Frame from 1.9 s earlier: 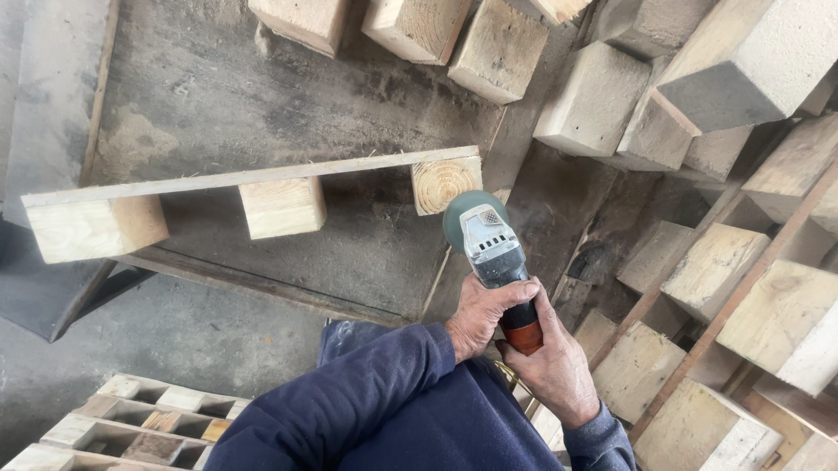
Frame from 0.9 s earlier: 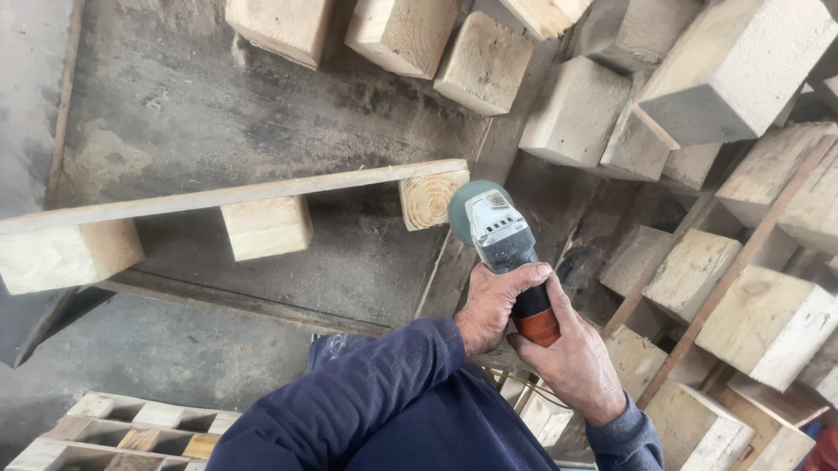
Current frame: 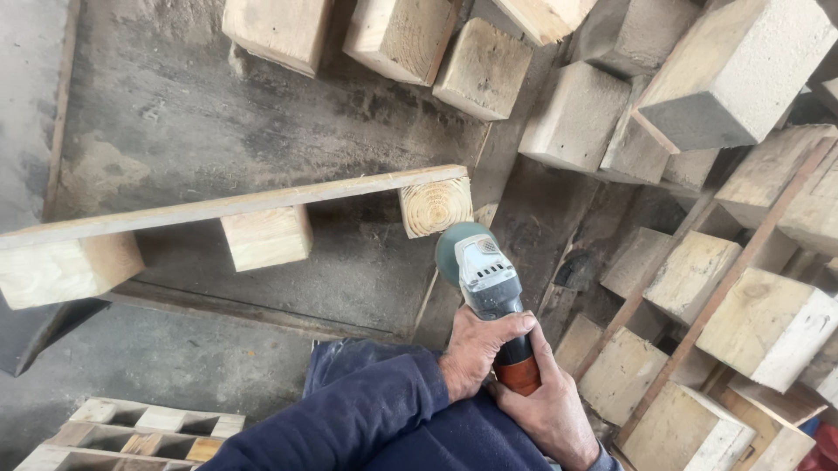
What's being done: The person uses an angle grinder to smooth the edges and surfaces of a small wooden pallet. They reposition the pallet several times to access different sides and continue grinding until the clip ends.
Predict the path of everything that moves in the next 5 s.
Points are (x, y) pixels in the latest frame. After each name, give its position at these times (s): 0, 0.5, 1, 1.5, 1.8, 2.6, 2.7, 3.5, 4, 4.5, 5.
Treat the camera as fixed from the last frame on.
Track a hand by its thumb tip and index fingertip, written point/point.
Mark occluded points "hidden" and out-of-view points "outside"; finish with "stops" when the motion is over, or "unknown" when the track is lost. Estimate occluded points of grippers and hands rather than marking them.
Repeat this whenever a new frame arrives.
orange and grey angle grinder: (494, 301) (498, 263) (478, 265) (466, 262) (465, 258) (472, 259) (480, 237) (501, 248) (474, 246) (507, 245) (474, 233)
left hand: (527, 317)/(520, 307) (531, 281)/(525, 275) (510, 282)/(509, 279) (498, 278)/(497, 272) (497, 274)/(500, 273) (504, 262)/(503, 252) (508, 263)/(508, 257) (532, 261)/(532, 264) (503, 258)/(502, 247) (538, 262)/(538, 254) (501, 246)/(498, 232)
right hand: (490, 379)/(538, 311) (498, 345)/(542, 279) (487, 350)/(525, 272) (481, 348)/(514, 265) (478, 342)/(514, 260) (481, 332)/(521, 248) (485, 332)/(526, 253) (500, 328)/(549, 255) (491, 328)/(520, 239) (516, 327)/(555, 247) (490, 319)/(518, 234)

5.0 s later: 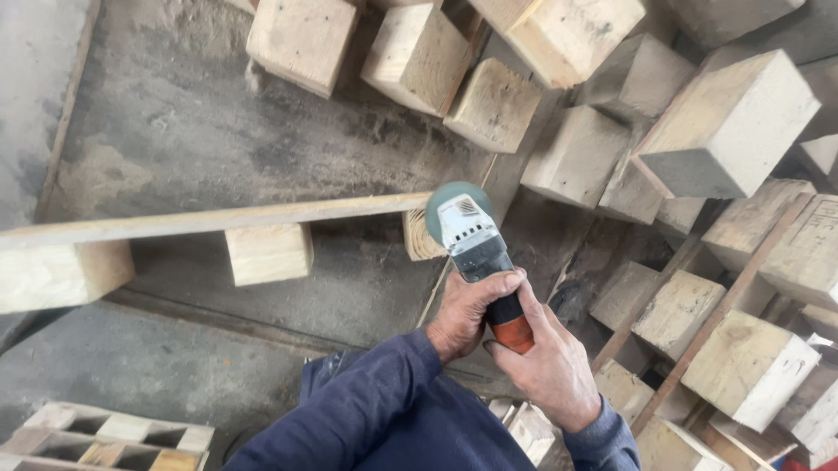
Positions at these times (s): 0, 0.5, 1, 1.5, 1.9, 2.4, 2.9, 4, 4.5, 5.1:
orange and grey angle grinder: (483, 262) (475, 269) (492, 274) (478, 317) (471, 305) (467, 297) (498, 306) (509, 294) (488, 274) (511, 274)
left hand: (510, 277)/(506, 263) (506, 288)/(503, 275) (521, 293)/(518, 283) (508, 336)/(506, 325) (501, 327)/(502, 319) (494, 318)/(496, 306) (526, 332)/(522, 316) (537, 318)/(532, 308) (515, 296)/(511, 285) (539, 294)/(537, 286)
right hand: (492, 347)/(524, 266) (489, 356)/(521, 273) (499, 359)/(534, 281) (483, 399)/(519, 322) (483, 390)/(517, 313) (479, 382)/(515, 305) (497, 390)/(542, 320) (503, 375)/(544, 304) (483, 358)/(526, 284) (501, 356)/(551, 290)

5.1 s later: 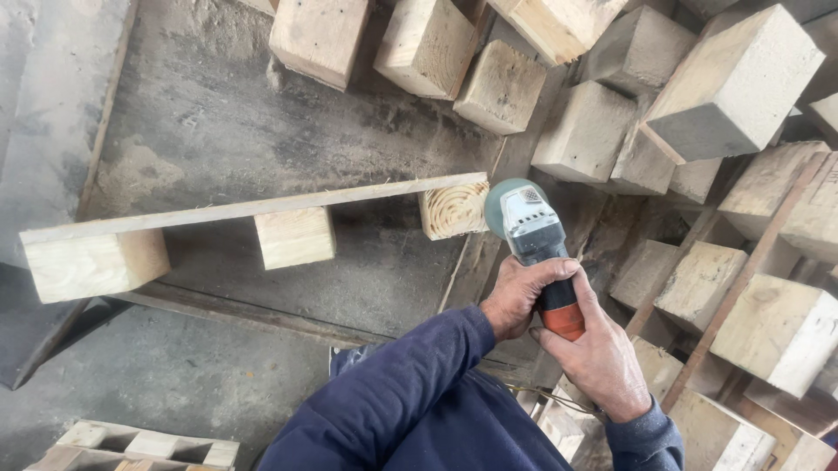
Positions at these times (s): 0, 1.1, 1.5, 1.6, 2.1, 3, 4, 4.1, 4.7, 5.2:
orange and grey angle grinder: (538, 250) (521, 262) (509, 296) (518, 295) (483, 285) (412, 291) (587, 365) (578, 360) (441, 332) (365, 343)
wooden pallet plank with three blocks: (291, 222) (291, 222) (291, 222) (291, 222) (291, 222) (255, 210) (295, 150) (302, 146) (235, 167) (215, 168)
left hand: (569, 264)/(566, 260) (550, 273)/(544, 262) (538, 315)/(533, 307) (543, 314)/(539, 304) (502, 328)/(500, 302) (330, 268)/(317, 213) unknown
right hand: (536, 331)/(580, 263) (526, 343)/(562, 266) (516, 378)/(552, 309) (518, 375)/(561, 309) (445, 352)/(501, 314) (381, 314)/(414, 277) (567, 382)/(558, 352) (560, 381)/(552, 350) (417, 363)/(425, 324) (340, 371)/(355, 337)

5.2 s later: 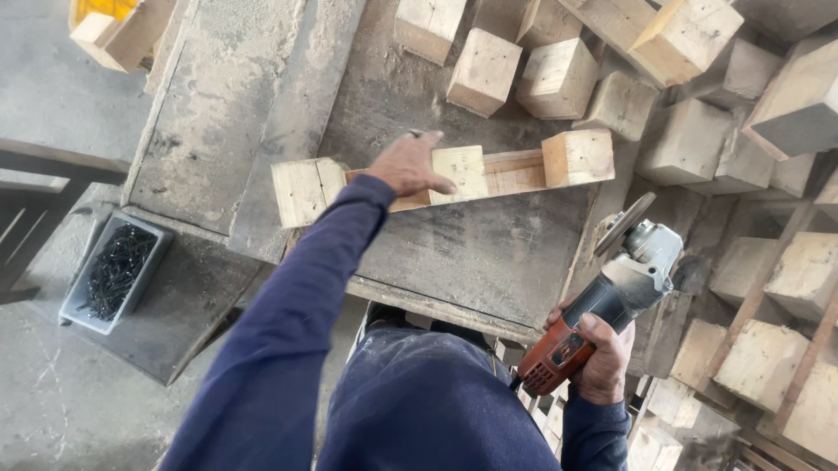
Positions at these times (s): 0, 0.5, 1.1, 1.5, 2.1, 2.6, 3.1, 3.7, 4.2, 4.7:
orange and grey angle grinder: (602, 298) (620, 279) (700, 306) (711, 308) (669, 263) (655, 242) (634, 248) (543, 222) (509, 230) (410, 215)
wooden pallet plank with three blocks: (454, 177) (465, 211) (444, 180) (447, 193) (461, 200) (497, 211) (481, 215) (444, 204) stops
left hand: (454, 194)/(437, 138) (468, 235)/(472, 180) (458, 211)/(454, 150) (461, 230)/(460, 168) (463, 228)/(461, 166) (443, 227)/(439, 192) (424, 227)/(419, 191) (577, 340)/(557, 295) (512, 364)/(496, 300) (400, 343)/(386, 298)
right hand: (589, 319)/(580, 301) (612, 301)/(605, 279) (692, 327)/(675, 305) (698, 326)/(681, 309) (660, 283)/(651, 257) (647, 242)/(630, 237) (625, 275)/(619, 253) (540, 275)/(525, 250) (489, 283)/(491, 249) (392, 257)/(407, 223)

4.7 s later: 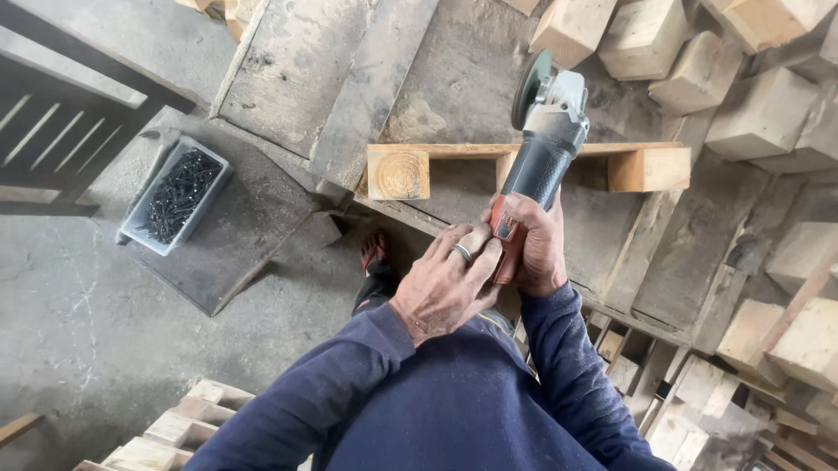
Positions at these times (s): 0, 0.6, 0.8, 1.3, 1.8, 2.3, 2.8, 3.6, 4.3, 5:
orange and grey angle grinder: (537, 167) (531, 193) (520, 230) (479, 265) (471, 238) (469, 243) (468, 256) (463, 239) (471, 260) (469, 242)
left hand: (498, 292)/(500, 245) (507, 307)/(491, 246) (511, 258)/(496, 243) (501, 268)/(498, 268) (491, 234)/(488, 236) (492, 243)/(488, 242) (490, 257)/(485, 255) (486, 242)/(480, 238) (494, 256)/(488, 251) (492, 247)/(486, 244)
right hand: (514, 206)/(522, 178) (511, 223)/(518, 199) (505, 268)/(512, 228) (476, 309)/(478, 275) (470, 275)/(469, 242) (466, 283)/(463, 253) (470, 298)/(462, 255) (464, 282)/(463, 241) (474, 297)/(471, 250) (470, 283)/(467, 246)

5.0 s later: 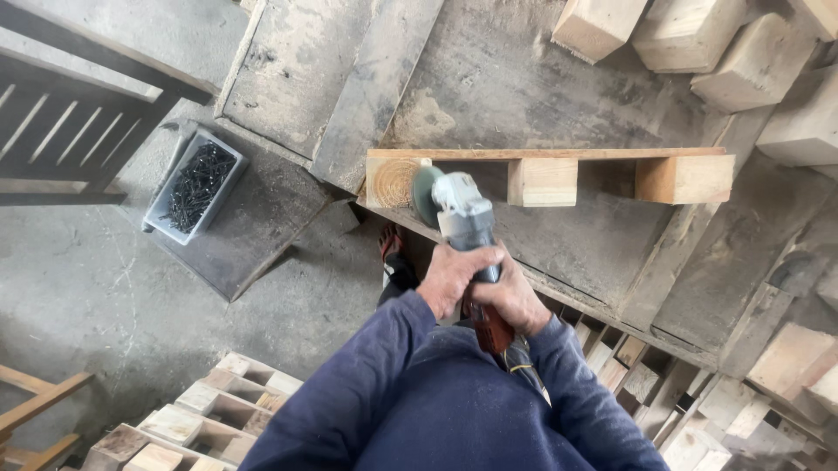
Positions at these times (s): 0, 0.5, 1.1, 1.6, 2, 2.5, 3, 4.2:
orange and grey angle grinder: (473, 246) (472, 272) (475, 252) (476, 261) (473, 283) (463, 279) (468, 279) (455, 267)
left hand: (496, 254)/(494, 248) (497, 274)/(494, 265) (498, 256)/(496, 250) (496, 272)/(495, 261) (494, 293)/(492, 281) (483, 296)/(484, 276) (487, 295)/(488, 280) (475, 273)/(479, 256)
right hand: (470, 292)/(472, 249) (465, 316)/(471, 258) (468, 294)/(476, 253) (464, 307)/(475, 260) (461, 326)/(472, 269) (449, 325)/(464, 266) (454, 321)/(467, 267) (457, 321)/(484, 246)

